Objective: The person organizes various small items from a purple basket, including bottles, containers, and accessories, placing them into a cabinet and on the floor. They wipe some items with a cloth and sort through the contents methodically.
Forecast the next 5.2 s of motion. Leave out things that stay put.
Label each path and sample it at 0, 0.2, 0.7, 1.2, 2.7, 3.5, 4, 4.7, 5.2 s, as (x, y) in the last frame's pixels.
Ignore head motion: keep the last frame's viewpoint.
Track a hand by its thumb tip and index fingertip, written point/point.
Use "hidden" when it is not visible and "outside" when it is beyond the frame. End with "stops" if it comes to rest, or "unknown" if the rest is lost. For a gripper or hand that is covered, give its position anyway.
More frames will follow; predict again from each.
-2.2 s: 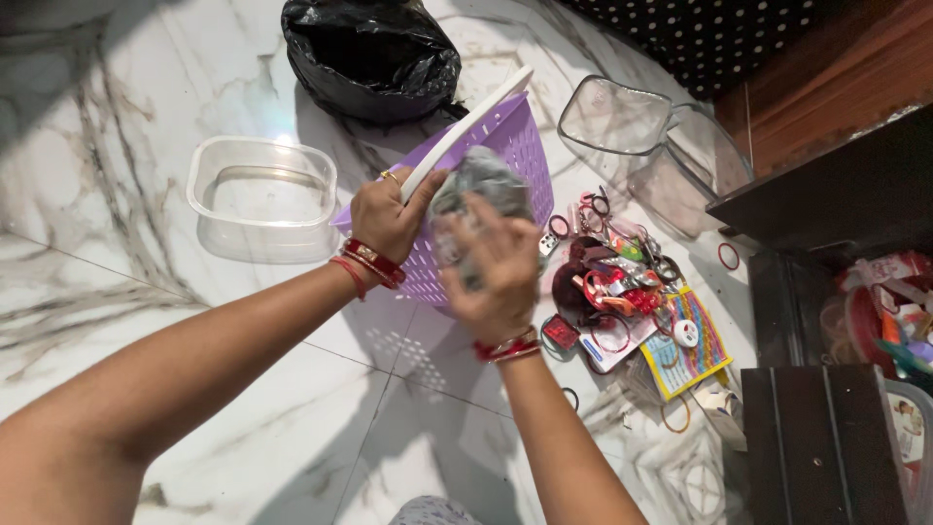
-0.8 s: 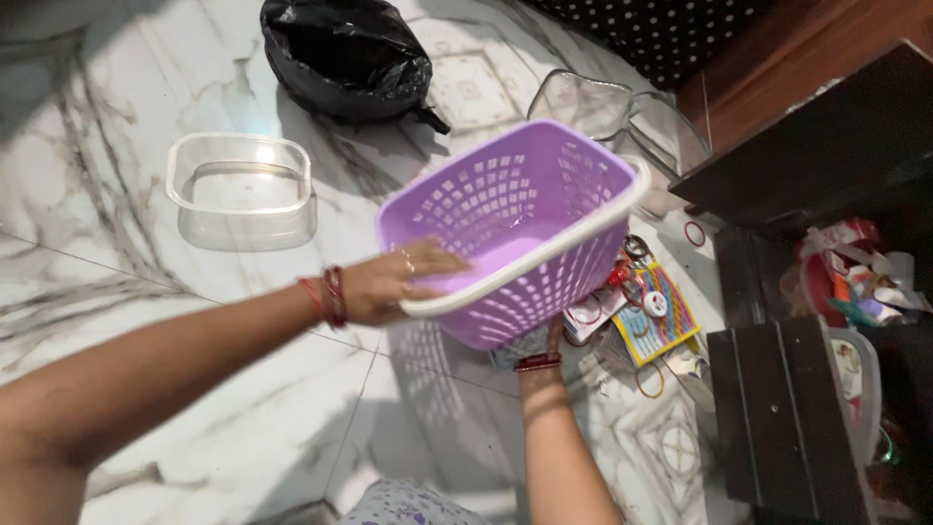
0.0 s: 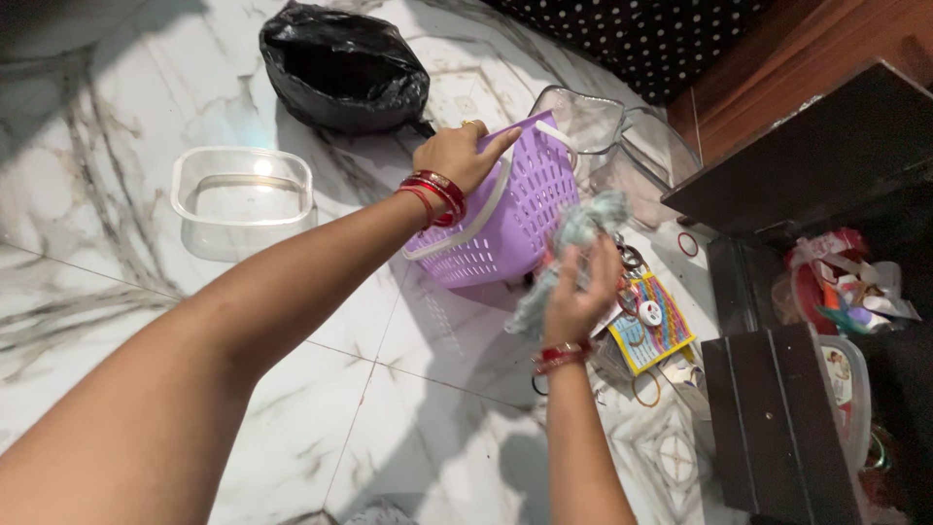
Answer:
purple plastic basket: (499, 207) (489, 213) (418, 234) (445, 255) (448, 235) (452, 250) (454, 239) (516, 122) (519, 107)
grey-blue cloth: (573, 245) (513, 181) (508, 302) (475, 339) (446, 192) (401, 250) (427, 268) (474, 174) (491, 131)
left hand: (515, 138)/(482, 146) (483, 136)/(466, 159) (330, 180)/(344, 184) (405, 274)/(385, 225) (352, 207)/(341, 160) (351, 200)/(354, 154) (352, 206)/(349, 163) (340, 154)/(323, 129) (345, 155)/(338, 109)
right hand: (572, 244)/(589, 232) (492, 221)/(508, 196) (532, 270)/(523, 273) (491, 299)/(475, 304) (463, 201)/(466, 185) (374, 276)/(368, 278) (458, 250)/(445, 252) (514, 171)/(494, 162) (513, 127)/(500, 113)

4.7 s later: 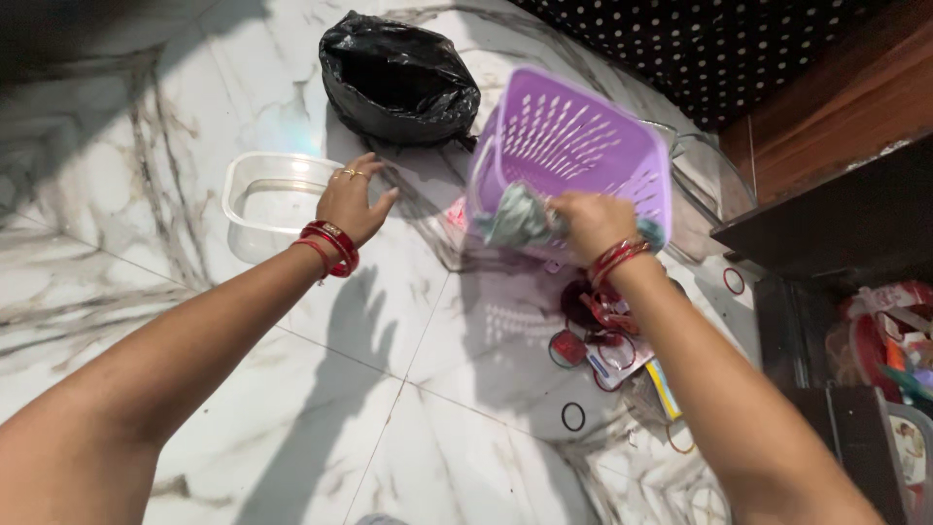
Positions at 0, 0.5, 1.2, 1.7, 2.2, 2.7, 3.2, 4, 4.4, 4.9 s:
purple plastic basket: (571, 163) (575, 147) (582, 180) stops
grey-blue cloth: (528, 219) (546, 173) (506, 392) (549, 463) (550, 443) (593, 393) (571, 389) (558, 425) (558, 425) (605, 414)
bin lined with black bag: (398, 82) (398, 82) (389, 183) (456, 276) (455, 256) stops
red nail polish bottle: hidden hidden hidden hidden hidden (620, 418) (596, 469) (576, 379) (588, 409) (603, 444)
left hand: (393, 192)/(377, 165) (397, 190)/(394, 145) (442, 251)/(449, 249) (536, 377)/(540, 338) (547, 471)/(557, 446) (575, 416)/(560, 381) (570, 428)/(564, 409) (579, 386)/(570, 369) (583, 405)/(575, 372) (592, 383)/(588, 373)
right hand: (571, 220)/(551, 209) (571, 171)/(559, 156) (532, 419)/(526, 383) (611, 513)/(582, 467) (681, 475)/(664, 462) (653, 455)/(656, 450) (602, 484)/(615, 471) (599, 430)/(602, 410) (628, 471)/(620, 456) (676, 517)/(719, 455)

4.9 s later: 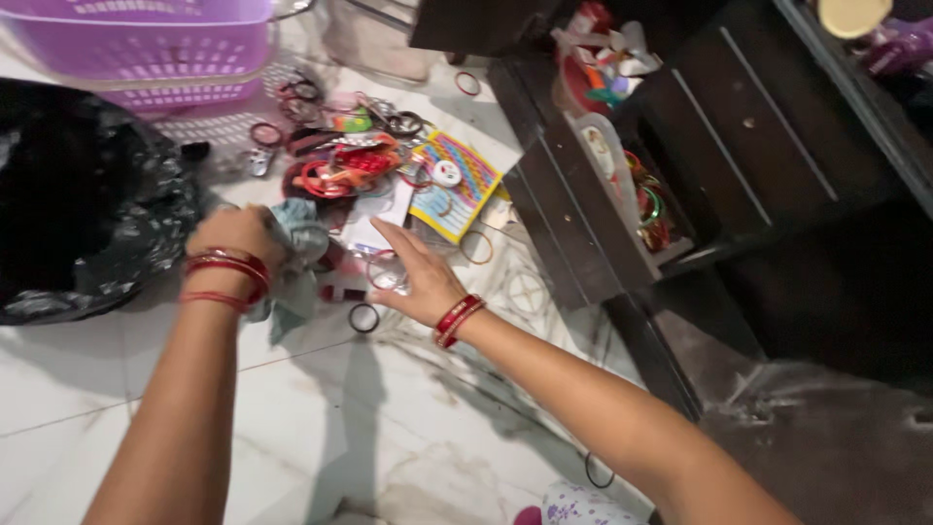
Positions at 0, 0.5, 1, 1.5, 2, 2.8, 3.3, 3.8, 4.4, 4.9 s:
grey-blue cloth: (292, 260) (409, 201) (429, 286) (384, 326) (384, 326) (384, 326) (351, 329) (180, 306) (70, 384) (33, 351)
bin lined with black bag: (80, 201) (80, 201) (80, 201) (80, 201) (63, 197) (29, 176) stops
clear lid with label: (608, 168) (608, 168) (608, 146) (619, 53) (285, 237) outside outside stops
left hand: (268, 240)/(265, 232) (360, 181)/(330, 158) (429, 265)/(417, 249) (370, 267)/(371, 248) (137, 290)/(182, 237) outside outside outside outside (196, 268)/(198, 240)
right hand: (378, 302)/(381, 224) (414, 227)/(413, 175) (608, 167)/(643, 135) (654, 64)/(657, 47) (307, 260)/(282, 251) outside (363, 303)/(361, 278) (228, 279)/(214, 259) (94, 333)/(75, 324) (378, 280)/(363, 264)

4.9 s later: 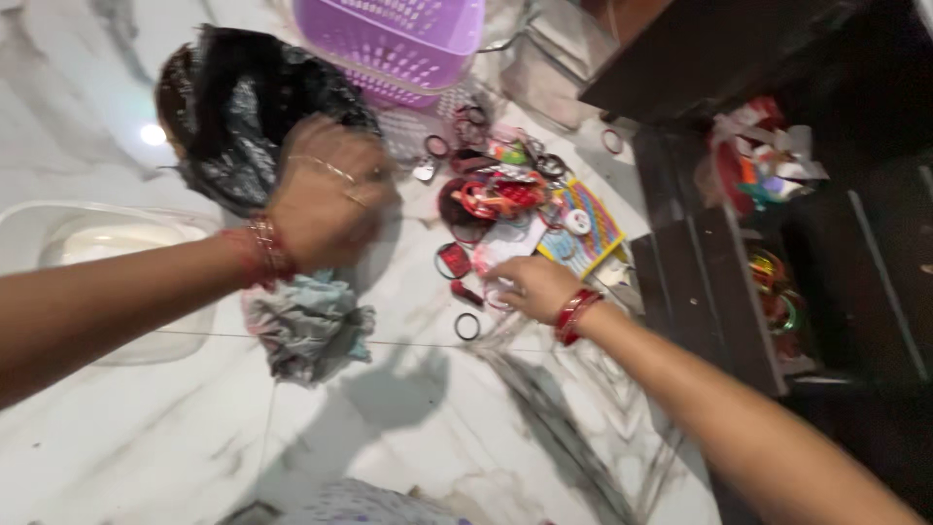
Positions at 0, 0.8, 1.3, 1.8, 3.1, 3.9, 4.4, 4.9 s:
grey-blue cloth: (309, 325) (309, 325) (309, 325) (309, 325) (309, 325) (309, 325) (362, 281) (465, 271)
red nail polish bottle: (465, 293) (465, 293) (465, 293) (399, 207) (286, 122) stops
black hair tie: (466, 325) (466, 325) (443, 300) hidden (302, 126) stops
small pink and clear packet: (493, 257) (493, 257) (493, 257) (493, 257) (493, 257) (383, 206) hidden hidden
left hand: (364, 232)/(377, 210) (400, 258)/(406, 236) (373, 273)/(354, 248) (406, 209)/(400, 202) (410, 224)/(406, 208) (356, 164)/(350, 143) (343, 159)/(339, 142) (455, 265)/(445, 245)
right hand: (497, 298)/(487, 277) (369, 346)/(361, 345) (440, 282)/(440, 281) (433, 197)/(427, 197) (506, 265)/(520, 255) (373, 222)/(381, 204) (389, 274)/(399, 239) (513, 199)/(506, 221)

